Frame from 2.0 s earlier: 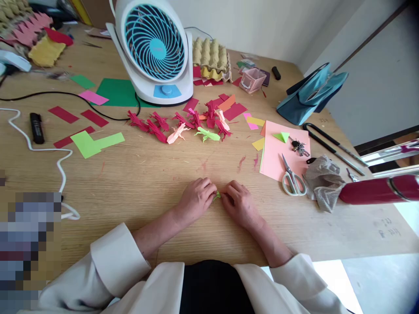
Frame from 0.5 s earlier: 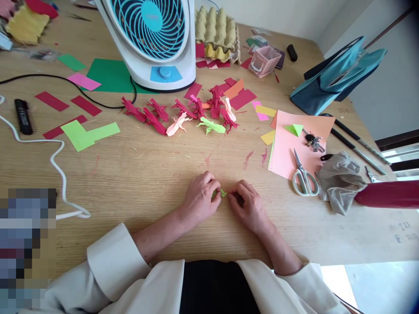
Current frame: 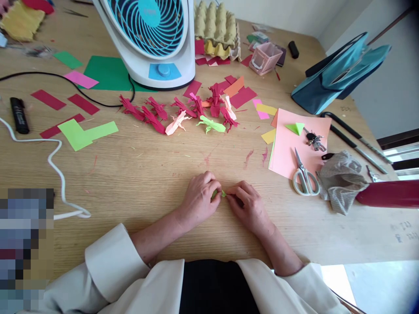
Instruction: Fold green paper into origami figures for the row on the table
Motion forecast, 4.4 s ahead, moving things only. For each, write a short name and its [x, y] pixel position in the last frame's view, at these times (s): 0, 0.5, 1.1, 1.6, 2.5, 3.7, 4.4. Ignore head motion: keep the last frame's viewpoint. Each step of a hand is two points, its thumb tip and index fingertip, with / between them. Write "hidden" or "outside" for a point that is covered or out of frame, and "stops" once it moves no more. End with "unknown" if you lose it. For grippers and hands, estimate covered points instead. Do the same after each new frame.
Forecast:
right hand: [229, 196]/[226, 197] [227, 195]/[228, 199] [234, 197]/[230, 199] [232, 202]/[221, 197] [229, 204]/[219, 195] [230, 204]/[224, 200] [234, 198]/[228, 197]

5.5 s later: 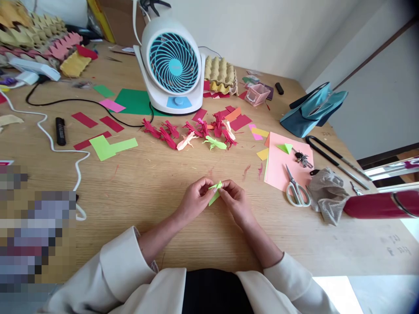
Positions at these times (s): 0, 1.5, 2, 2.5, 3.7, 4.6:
left hand: [219, 188]/[214, 191] [212, 190]/[216, 191] [213, 191]/[216, 187] [216, 190]/[216, 187] [217, 190]/[214, 193] [211, 194]/[214, 197]
right hand: [219, 188]/[218, 189] [218, 193]/[218, 196] [218, 192]/[218, 193] [214, 192]/[217, 197] [215, 193]/[217, 198] [222, 198]/[220, 190]

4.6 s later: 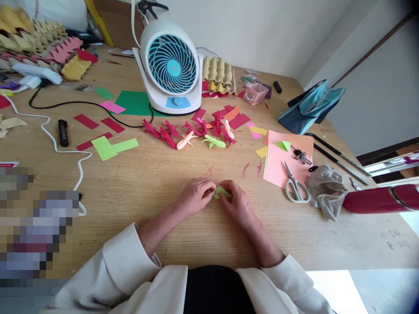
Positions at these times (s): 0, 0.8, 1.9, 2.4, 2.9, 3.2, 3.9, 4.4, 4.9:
left hand: [211, 192]/[214, 194] [210, 194]/[211, 195] [208, 192]/[209, 194] [208, 192]/[208, 193] [208, 192]/[208, 193] [205, 193]/[210, 192] [206, 202]/[210, 198] [207, 198]/[210, 197] [211, 193]/[210, 193]
right hand: [222, 195]/[219, 187] [218, 195]/[217, 198] [217, 195]/[216, 198] [218, 197]/[213, 198] [218, 199]/[213, 201] [218, 199]/[213, 202] [219, 202]/[216, 204] [220, 196]/[217, 190] [218, 198]/[217, 191]

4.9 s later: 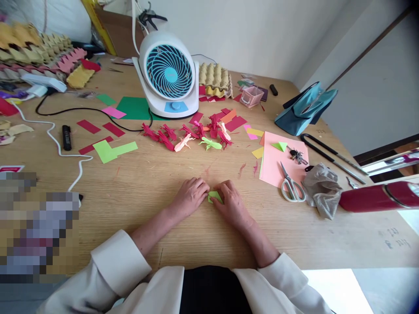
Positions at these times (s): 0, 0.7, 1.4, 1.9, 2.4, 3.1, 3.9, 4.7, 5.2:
left hand: [208, 193]/[207, 194] [208, 189]/[213, 191] [207, 191]/[210, 193] [207, 191]/[211, 192] [204, 193]/[208, 195] [206, 191]/[208, 189] [213, 191]/[210, 195] [217, 188]/[211, 193] [217, 188]/[213, 191]
right hand: [214, 198]/[213, 192] [217, 191]/[216, 188] [216, 193]/[213, 190] [216, 193]/[214, 191] [215, 195]/[210, 192] [210, 197]/[210, 194] [212, 193]/[214, 198] [214, 193]/[215, 201] [215, 191]/[217, 198]

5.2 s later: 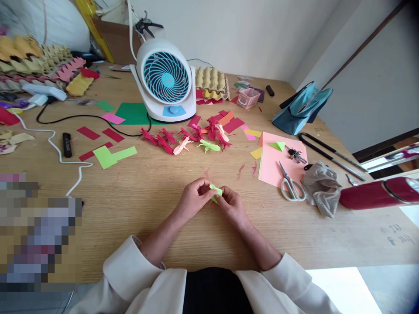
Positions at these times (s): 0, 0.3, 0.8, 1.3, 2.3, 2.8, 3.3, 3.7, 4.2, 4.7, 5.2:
left hand: [217, 190]/[212, 193] [216, 191]/[211, 196] [217, 190]/[212, 194] [212, 183]/[206, 193] [214, 189]/[210, 194] [213, 187]/[215, 187] [215, 189]/[211, 193] [213, 190]/[212, 192] [213, 192]/[215, 191] [210, 189]/[213, 185] [210, 198]/[216, 189]
right hand: [214, 193]/[216, 200] [213, 194]/[216, 200] [212, 196]/[217, 203] [209, 199]/[212, 204] [221, 191]/[208, 195] [218, 193]/[220, 194] [218, 191]/[220, 192] stops

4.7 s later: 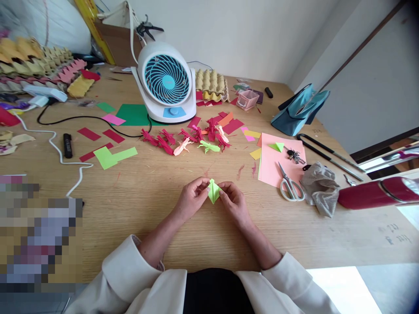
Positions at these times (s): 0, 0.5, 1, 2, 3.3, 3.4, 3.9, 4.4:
left hand: [210, 189]/[213, 185] [210, 198]/[216, 189] [209, 194]/[209, 192] [217, 196]/[213, 194] [213, 192]/[212, 192] [212, 192]/[211, 190] [213, 194]/[214, 189] [219, 206]/[216, 186]
right hand: [219, 191]/[219, 189] [220, 190]/[219, 190] [220, 190]/[216, 193] [217, 193]/[223, 200] [223, 189]/[225, 195] [226, 188]/[226, 191] [224, 194]/[220, 195] [226, 194]/[221, 195]

